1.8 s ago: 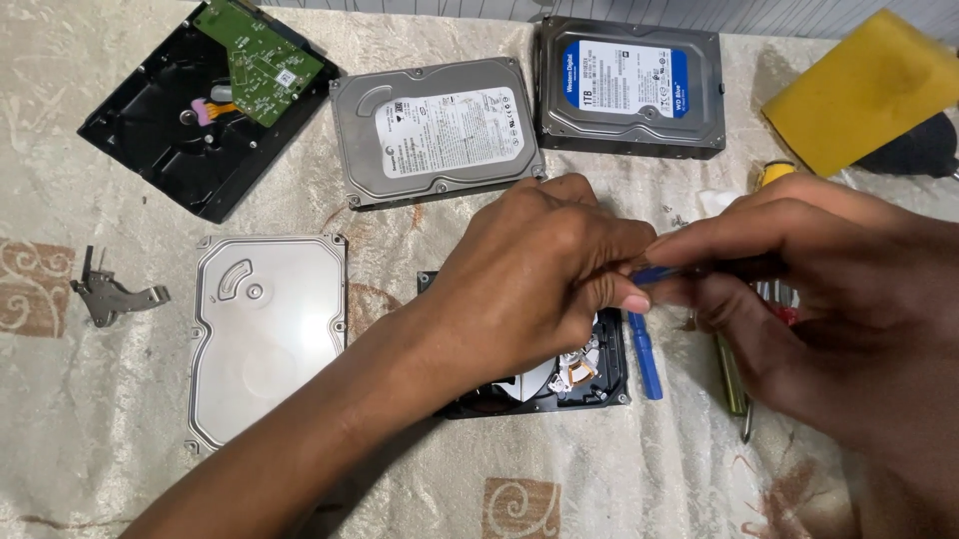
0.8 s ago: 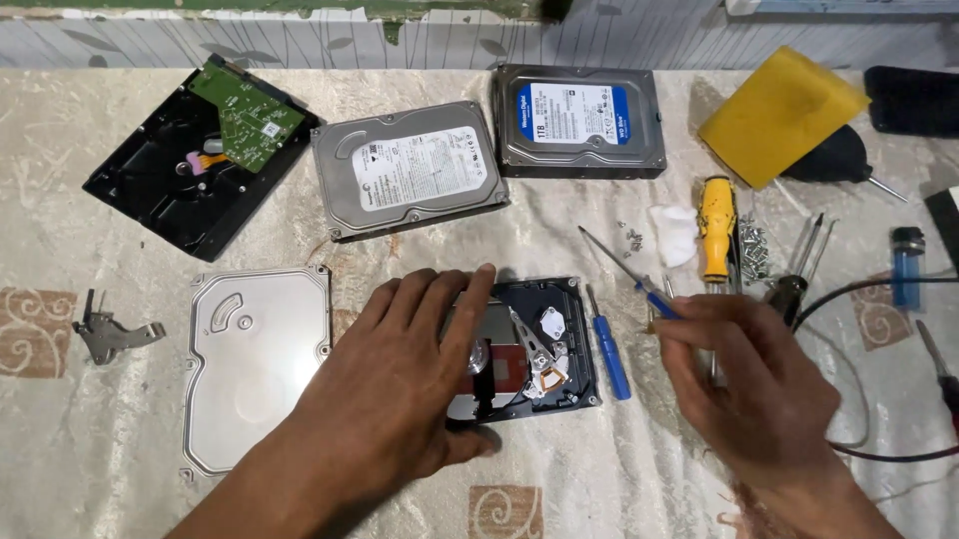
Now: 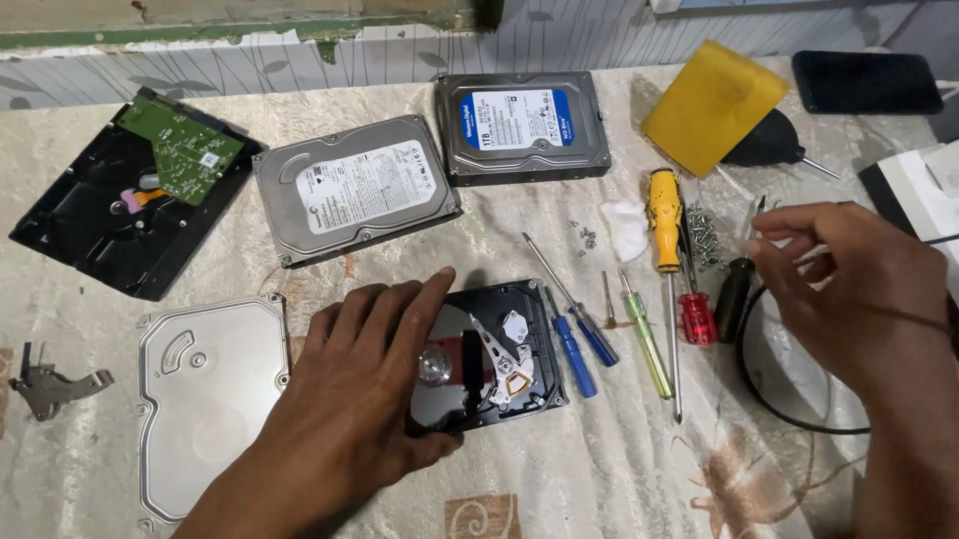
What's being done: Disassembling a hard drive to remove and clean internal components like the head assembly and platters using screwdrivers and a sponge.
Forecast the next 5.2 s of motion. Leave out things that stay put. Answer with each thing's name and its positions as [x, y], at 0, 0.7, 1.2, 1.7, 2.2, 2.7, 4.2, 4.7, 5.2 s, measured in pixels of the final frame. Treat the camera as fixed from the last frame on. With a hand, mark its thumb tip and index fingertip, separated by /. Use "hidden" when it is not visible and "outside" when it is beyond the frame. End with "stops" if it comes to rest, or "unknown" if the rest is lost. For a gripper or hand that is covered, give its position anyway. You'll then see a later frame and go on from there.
yellow sponge: [713, 106] [707, 109] [658, 302] [549, 395] [566, 386] [572, 380] [613, 392] [589, 321] [575, 317]
open hard drive with exposed platter: [465, 362] [465, 362] [465, 362] [465, 362] [465, 362] [465, 362] [465, 362] [446, 323] [440, 327]
left hand: [455, 449]/[449, 274] [453, 456]/[437, 267] [447, 454]/[442, 277] [439, 439]/[438, 282] [448, 443]/[442, 285] [445, 433]/[441, 287] [442, 446]/[445, 289] [439, 407]/[415, 246] [432, 411]/[419, 250]
right hand: [753, 245]/[761, 227] [695, 140]/[762, 31] [662, 341]/[687, 280] [590, 410]/[530, 365] [603, 415]/[526, 343] [627, 394]/[527, 344] [666, 407]/[574, 357] [636, 348]/[554, 280] [610, 331]/[530, 294]

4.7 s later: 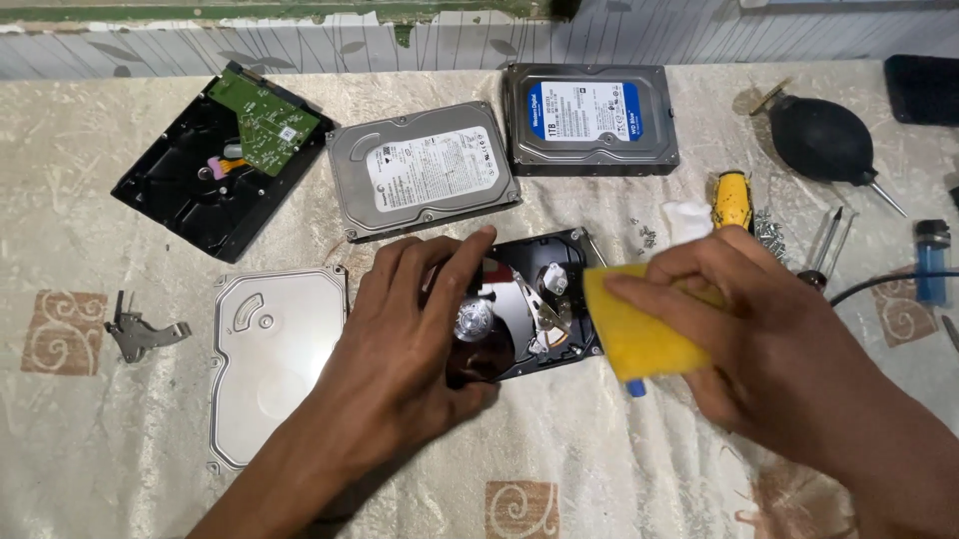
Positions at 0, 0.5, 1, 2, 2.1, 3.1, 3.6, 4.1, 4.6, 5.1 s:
yellow sponge: [647, 320] [634, 314] [584, 265] [555, 253] [547, 258] [645, 351] [602, 392] [616, 398] [614, 398] [595, 398]
left hand: [489, 390]/[484, 230] [482, 394]/[488, 234] [487, 398]/[488, 237] [488, 401]/[481, 229] [489, 400]/[478, 226] [493, 403]/[478, 228] [490, 406]/[479, 228] [484, 410]/[482, 236] [492, 400]/[468, 237] [510, 391]/[495, 272]
right hand: [694, 352]/[617, 275] [668, 332]/[592, 287] [613, 257]/[542, 248] [593, 238]/[554, 253] [595, 244]/[540, 253] [682, 368]/[606, 320] [644, 411]/[556, 365] [667, 428]/[594, 379] [576, 432]/[553, 317] [563, 416]/[549, 327]

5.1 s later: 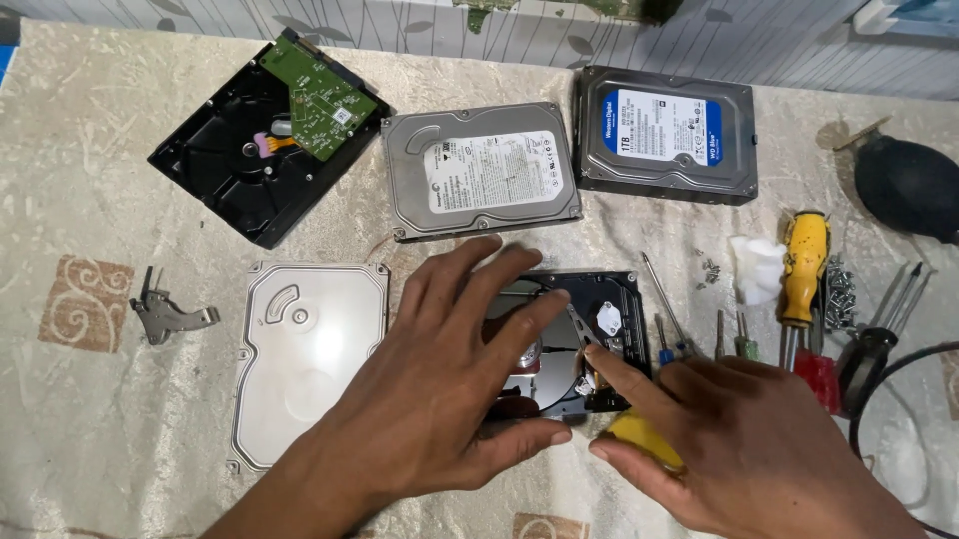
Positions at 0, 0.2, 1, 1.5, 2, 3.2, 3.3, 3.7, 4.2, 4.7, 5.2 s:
yellow sponge: [641, 439] [629, 439] [714, 432] [719, 432] [721, 438] [717, 444] [719, 444] [719, 447] stops
left hand: [564, 431]/[564, 301] [569, 430]/[563, 308] [605, 446]/[589, 317] [618, 469]/[570, 341] [614, 470]/[591, 320] [606, 454]/[590, 320] [610, 458]/[580, 323] [612, 458]/[590, 330] [606, 451]/[586, 326] [614, 460]/[579, 326] [617, 454]/[595, 330]
right hand: [602, 452]/[597, 356] [591, 454]/[601, 346] [673, 454]/[671, 341] [670, 453]/[674, 342] [670, 455]/[673, 348] [662, 466]/[664, 353] [661, 467]/[665, 354] [661, 466]/[661, 352] [660, 470]/[660, 362] stops

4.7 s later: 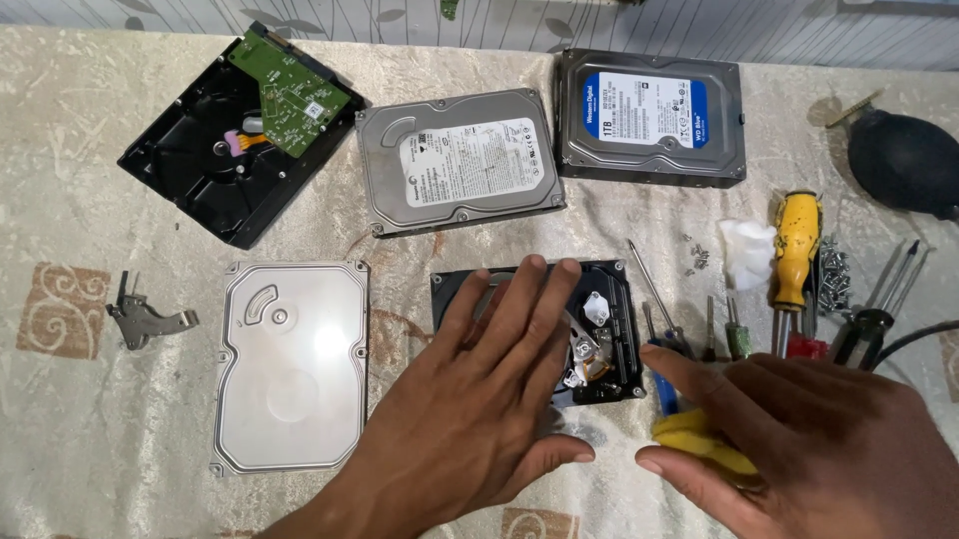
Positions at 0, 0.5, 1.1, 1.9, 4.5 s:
yellow sponge: [706, 443] [706, 444] [708, 444] [921, 290] hidden
left hand: [601, 454]/[562, 319] [602, 448]/[577, 322] [600, 453]/[575, 311] [596, 446]/[564, 322] [166, 353]/[169, 306]
right hand: [647, 463]/[649, 354] [646, 463]/[650, 353] [649, 463]/[647, 343] [887, 292]/[932, 216] [754, 291]/[759, 257]

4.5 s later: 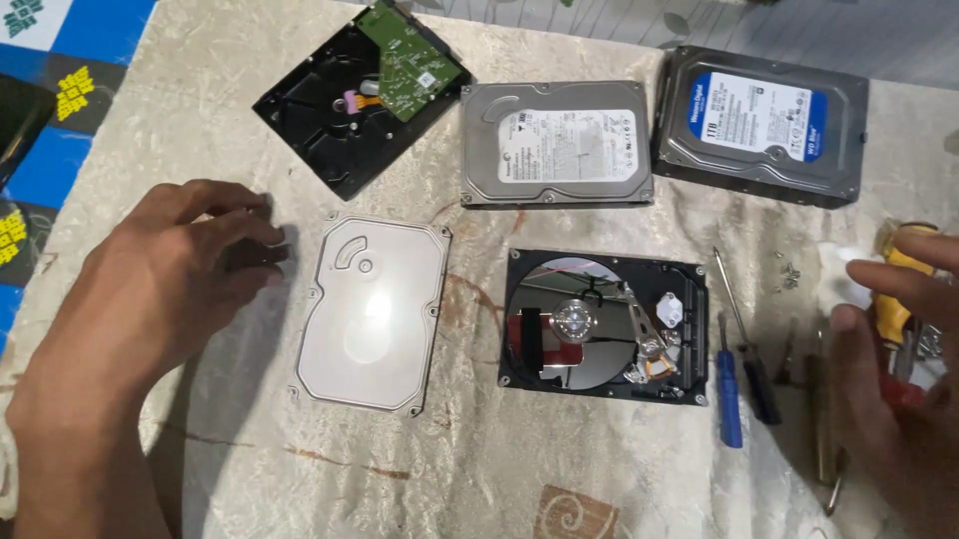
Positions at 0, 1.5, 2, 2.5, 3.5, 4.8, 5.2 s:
curved metal magnet bracket: [258, 252] [714, 370] [668, 364] [640, 370] [665, 377] [680, 374] [677, 369]
left hand: [260, 278]/[268, 237] [685, 387]/[697, 299] [629, 365]/[651, 336] [583, 355]/[635, 326] [628, 363]/[677, 314] [599, 393]/[683, 324] [612, 383]/[675, 316]
right hand: [850, 308]/[862, 275] [736, 350]/[724, 314] [703, 358]/[688, 336] [672, 392]/[670, 369] [702, 380]/[686, 370] [710, 390]/[706, 355] [713, 371]/[701, 349]

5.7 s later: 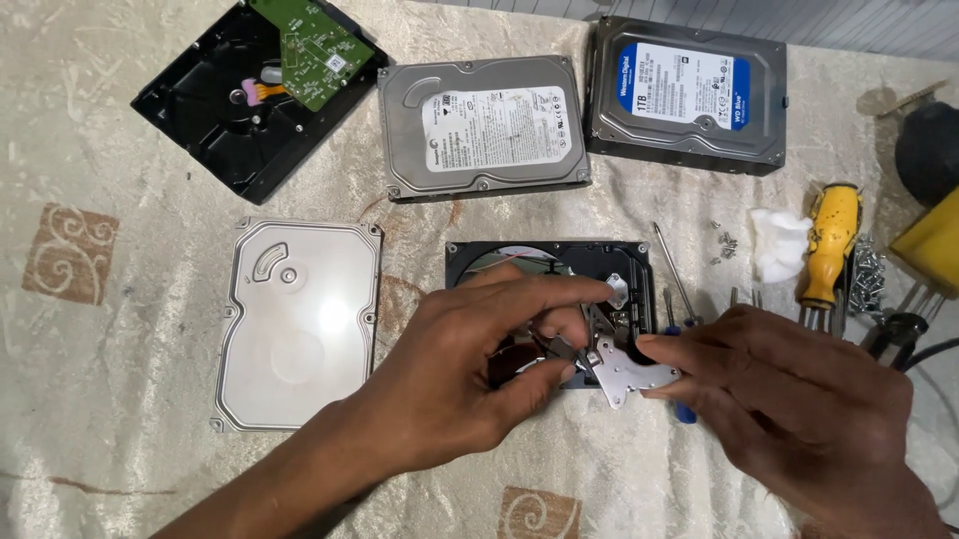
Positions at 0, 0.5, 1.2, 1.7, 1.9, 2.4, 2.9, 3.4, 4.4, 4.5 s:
curved metal magnet bracket: [629, 373] [625, 349] [606, 360] [614, 347] [610, 345] [613, 367] [624, 364] [637, 336] [637, 389] [638, 373]
left hand: [566, 362]/[606, 294] [577, 365]/[602, 332] [593, 372]/[585, 367] [607, 388]/[607, 312] [601, 376]/[592, 322] [594, 368]/[597, 325] [588, 350]/[590, 303] [631, 396]/[599, 343] [588, 379]/[568, 394] [590, 385]/[573, 393]
right hand: [677, 380]/[644, 335] [658, 367]/[656, 356] [635, 378]/[638, 375] [653, 367]/[638, 395] [651, 362]/[639, 410] [645, 362]/[632, 396] [658, 356]/[651, 369] [682, 338]/[666, 326] [667, 417]/[649, 344] [667, 419]/[650, 341]

